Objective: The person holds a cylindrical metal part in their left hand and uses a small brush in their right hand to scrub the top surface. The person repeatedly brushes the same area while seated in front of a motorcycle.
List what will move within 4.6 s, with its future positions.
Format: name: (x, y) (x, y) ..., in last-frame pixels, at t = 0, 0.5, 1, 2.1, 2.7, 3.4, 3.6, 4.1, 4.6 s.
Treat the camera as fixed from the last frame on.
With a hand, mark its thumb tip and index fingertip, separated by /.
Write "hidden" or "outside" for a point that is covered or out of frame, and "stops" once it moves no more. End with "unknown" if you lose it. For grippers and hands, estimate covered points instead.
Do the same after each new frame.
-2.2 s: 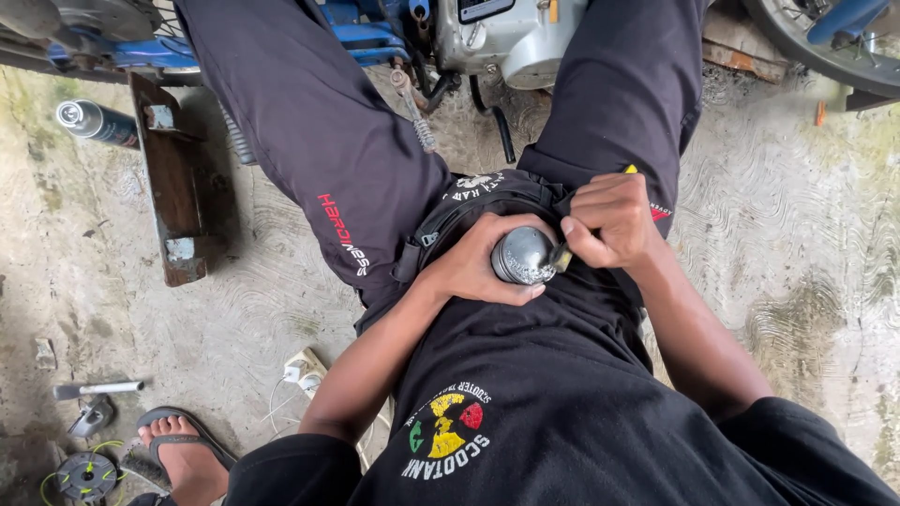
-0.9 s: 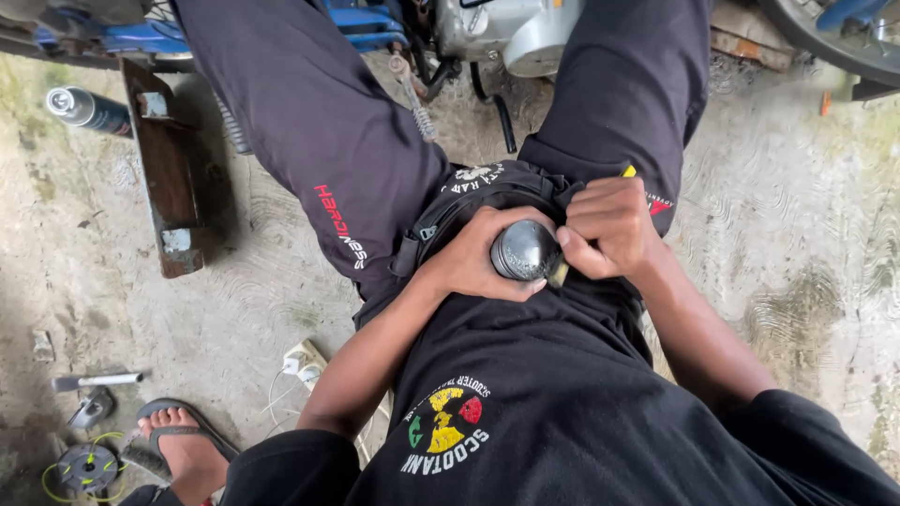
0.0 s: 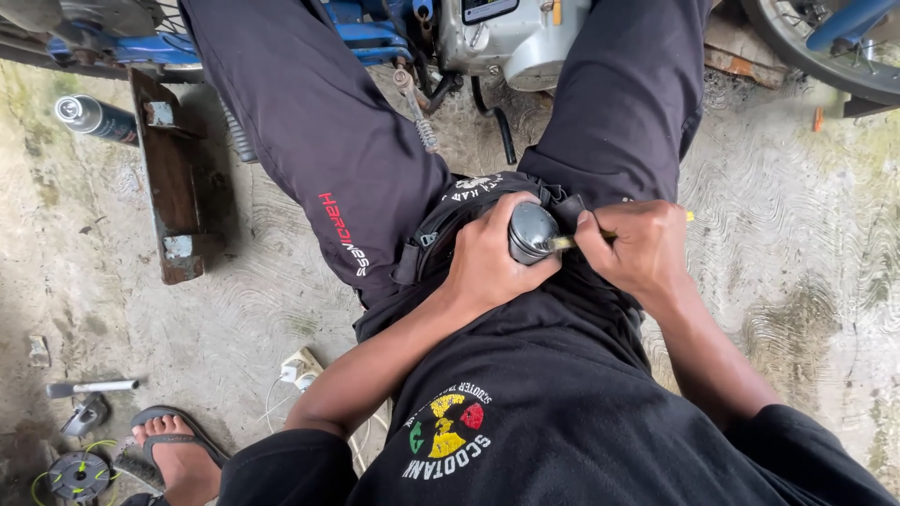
right hand: (589, 204)/(624, 253) (587, 203)/(616, 256) (576, 194)/(602, 250) (575, 191)/(598, 248) (586, 198)/(612, 255) (590, 197)/(608, 254) (575, 195)/(601, 248) (592, 198)/(618, 253) (581, 191)/(602, 249)

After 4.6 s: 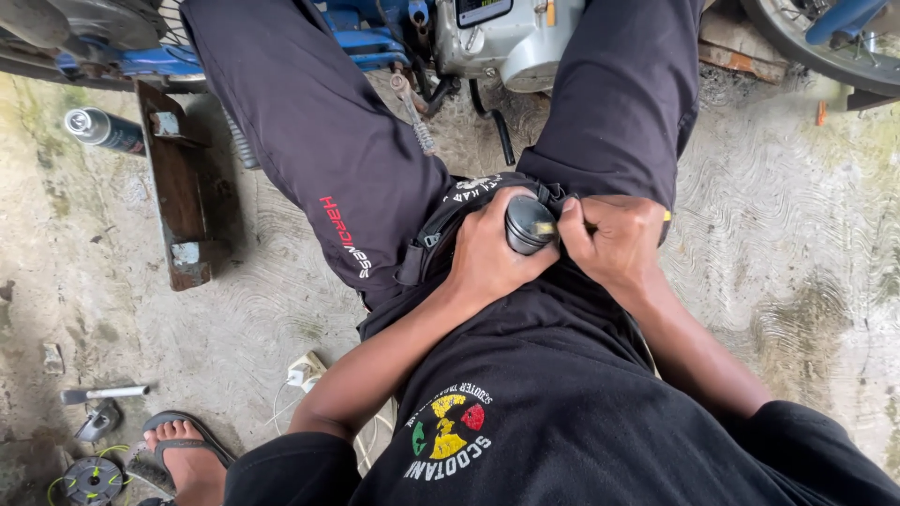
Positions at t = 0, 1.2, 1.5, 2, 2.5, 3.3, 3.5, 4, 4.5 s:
right hand: (578, 190)/(600, 247) (567, 194)/(594, 246) (569, 194)/(596, 247) (568, 189)/(592, 245) (584, 198)/(609, 252) (580, 200)/(603, 254) (559, 190)/(585, 245) (578, 196)/(603, 249) (573, 197)/(601, 252)

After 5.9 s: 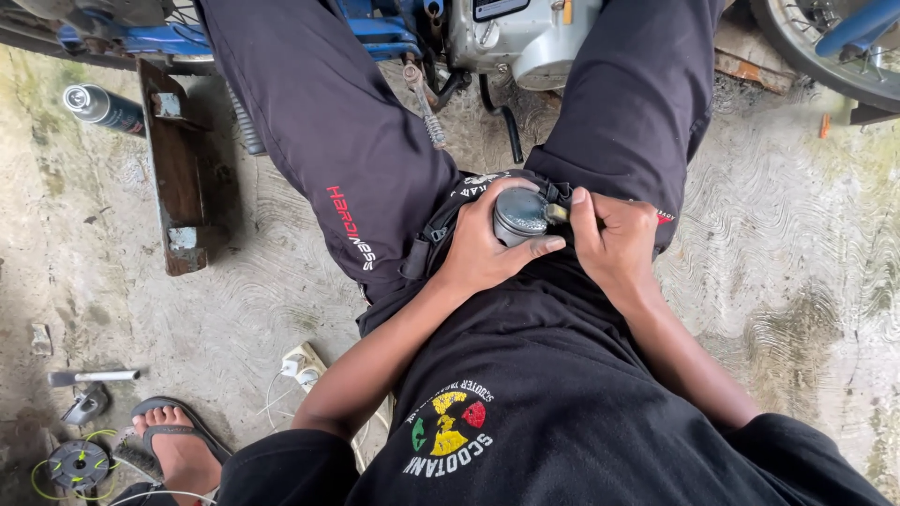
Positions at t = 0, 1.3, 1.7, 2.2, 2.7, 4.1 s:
small yellow-handled wire brush: (599, 225) (566, 231) (567, 232) (565, 224) stops
left hand: (559, 239)/(535, 187) (494, 179)/(519, 167) (497, 180)/(510, 164) stops
right hand: (591, 186)/(603, 243) (554, 213)/(544, 245) (561, 212)/(560, 245) (554, 204)/(558, 234) (553, 199)/(556, 226) (554, 196)/(558, 235)

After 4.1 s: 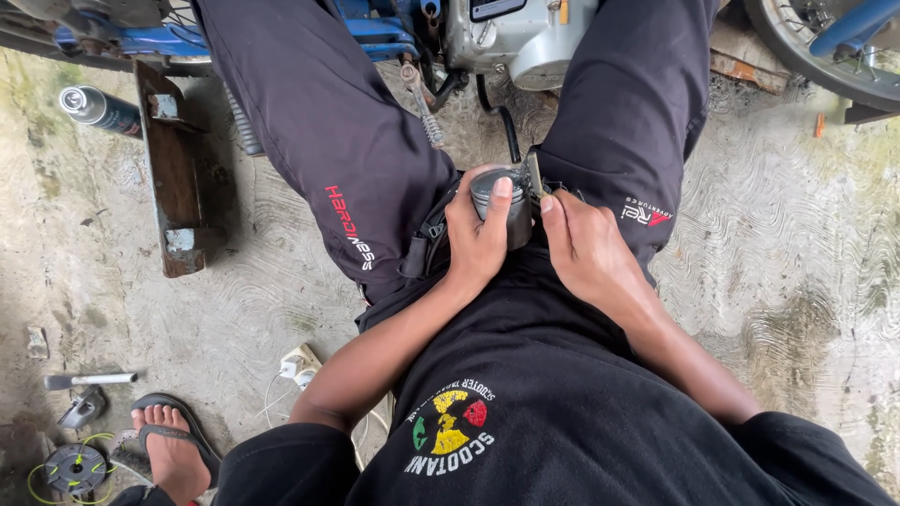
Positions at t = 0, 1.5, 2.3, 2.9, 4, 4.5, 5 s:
cylindrical metal piston: (505, 207) (502, 207) (503, 208) (519, 216) (532, 228) stops
small yellow-handled wire brush: (561, 218) (559, 220) (563, 216) (597, 212) (603, 243) (600, 229) (595, 229)
left hand: (496, 180)/(501, 164) (493, 181)/(501, 164) (499, 183)/(504, 165) (560, 234)/(529, 180) (570, 248)/(545, 190) stops
right hand: (551, 195)/(556, 234) (555, 195)/(551, 244) (557, 186)/(551, 237) (579, 182)/(595, 232) (578, 225)/(614, 271) (575, 214)/(623, 255) (569, 212)/(616, 253)

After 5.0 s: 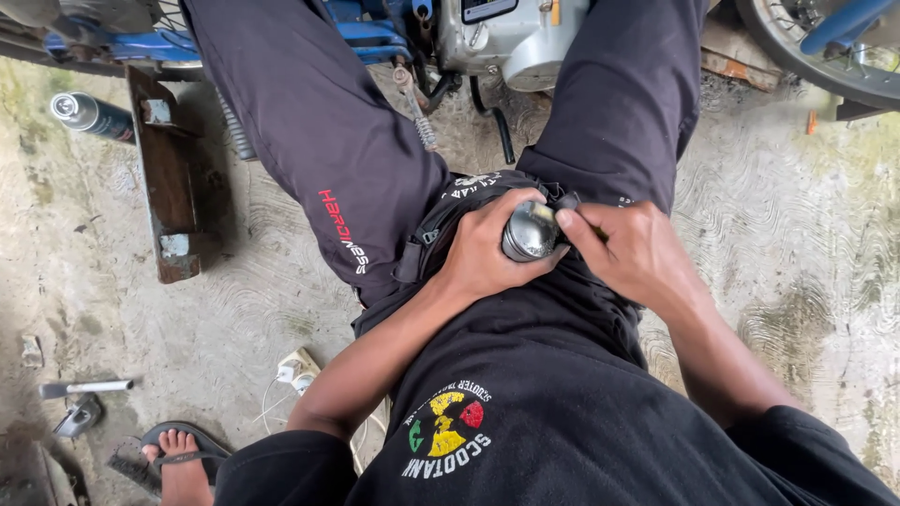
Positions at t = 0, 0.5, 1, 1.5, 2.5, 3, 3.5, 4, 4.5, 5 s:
small yellow-handled wire brush: (589, 231) (589, 227) (602, 247) (588, 251) (592, 246) (596, 239) (595, 223) (599, 231) (583, 218) (593, 227)
right hand: (563, 214)/(610, 254) (563, 211)/(602, 254) (573, 234)/(617, 272) (558, 237)/(614, 270) (561, 232)/(611, 266) (567, 230)/(618, 260) (571, 197)/(608, 242) (586, 213)/(581, 223) (569, 202)/(577, 200) (581, 221)/(590, 221)

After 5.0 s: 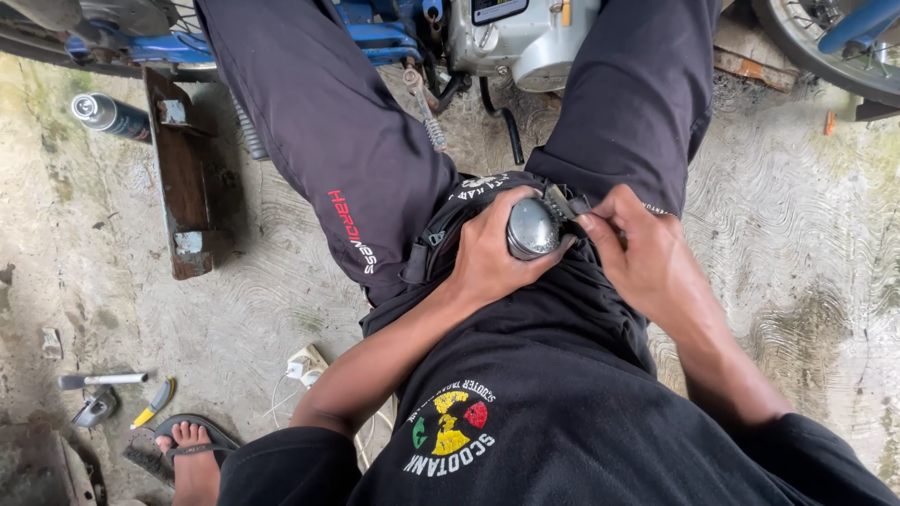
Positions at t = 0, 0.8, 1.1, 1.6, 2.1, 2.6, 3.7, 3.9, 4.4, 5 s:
cylindrical metal piston: (533, 229) (531, 225) (525, 222) (520, 215) (519, 211) (520, 209) (518, 209) (518, 211) (524, 221) (522, 221)
small yellow-handled wire brush: (599, 228) (593, 225) (582, 216) (582, 220) (581, 223) (582, 230) (582, 230) (586, 233) (580, 240) (583, 240)
left hand: (565, 240)/(535, 189) (561, 238)/(530, 188) (557, 234)/(522, 185) (557, 223)/(517, 177) (555, 219)/(516, 173) (552, 218)/(516, 171) (553, 223)/(519, 172) (548, 230)/(529, 184) (548, 245)/(541, 197) (545, 246)/(544, 197)
right hand: (587, 222)/(597, 221) (582, 216)/(593, 220) (571, 202)/(585, 210) (572, 201)/(584, 215) (568, 209)/(587, 220) (569, 218)/(590, 230) (566, 222)/(586, 226) (565, 230)/(581, 231) (562, 239)/(572, 240) (565, 236)/(577, 242)

